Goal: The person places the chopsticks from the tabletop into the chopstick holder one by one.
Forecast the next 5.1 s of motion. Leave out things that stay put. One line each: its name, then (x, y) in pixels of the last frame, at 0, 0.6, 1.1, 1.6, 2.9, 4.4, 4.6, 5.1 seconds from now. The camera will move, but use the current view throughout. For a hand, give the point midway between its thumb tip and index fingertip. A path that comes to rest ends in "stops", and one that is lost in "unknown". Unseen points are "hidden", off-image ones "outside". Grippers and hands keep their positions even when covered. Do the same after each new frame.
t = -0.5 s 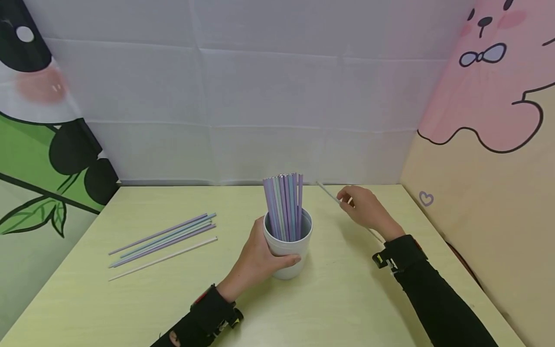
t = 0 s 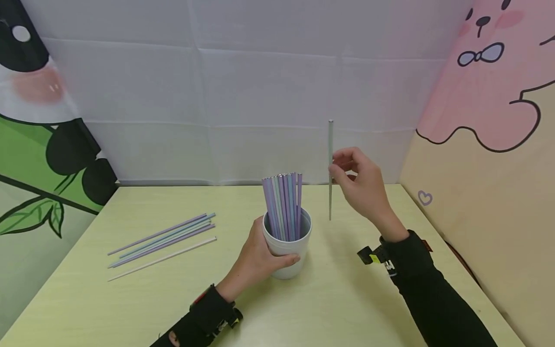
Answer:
pale green chopstick: (330, 171) (318, 168) (306, 179) (299, 194) hidden hidden hidden hidden
left hand: (277, 233) (277, 233) (277, 232) (278, 232) (278, 233) (189, 246) stops
right hand: (324, 165) (312, 163) (300, 176) (292, 190) (303, 196) (284, 231) stops

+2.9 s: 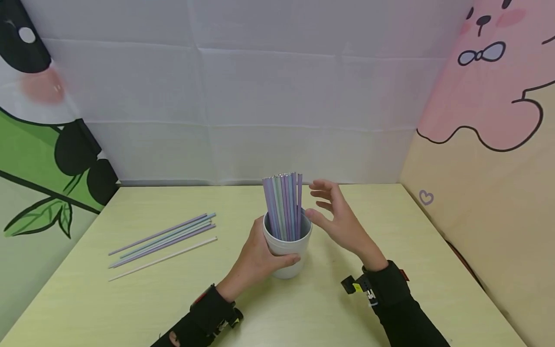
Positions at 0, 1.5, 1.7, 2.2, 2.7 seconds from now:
left hand: (278, 233) (190, 246) (189, 247) (189, 249) (192, 242)
right hand: (302, 197) (284, 231) stops

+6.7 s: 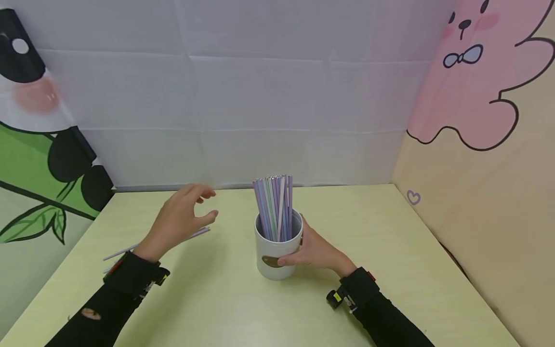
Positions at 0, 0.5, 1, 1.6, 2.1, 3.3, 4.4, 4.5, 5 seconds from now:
purple chopstick: (160, 252) (160, 252) (160, 252) (161, 251) (165, 256) (225, 215) (261, 176) (264, 182) (271, 201)
left hand: (207, 204) (193, 222) (190, 235) (187, 243) (191, 248) (225, 195) (249, 153) (252, 159) (260, 179)

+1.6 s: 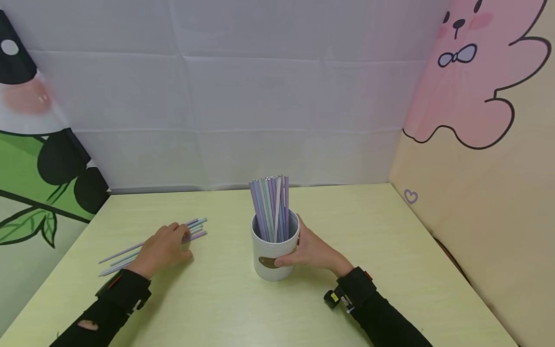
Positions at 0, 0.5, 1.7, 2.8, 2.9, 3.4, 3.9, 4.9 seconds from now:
purple chopstick: (155, 254) (159, 259) (220, 216) (257, 176) (259, 182) (267, 202) (268, 218) hidden
left hand: (182, 245) (186, 251) (220, 196) (244, 153) (247, 159) (256, 180) (253, 189) (198, 205)

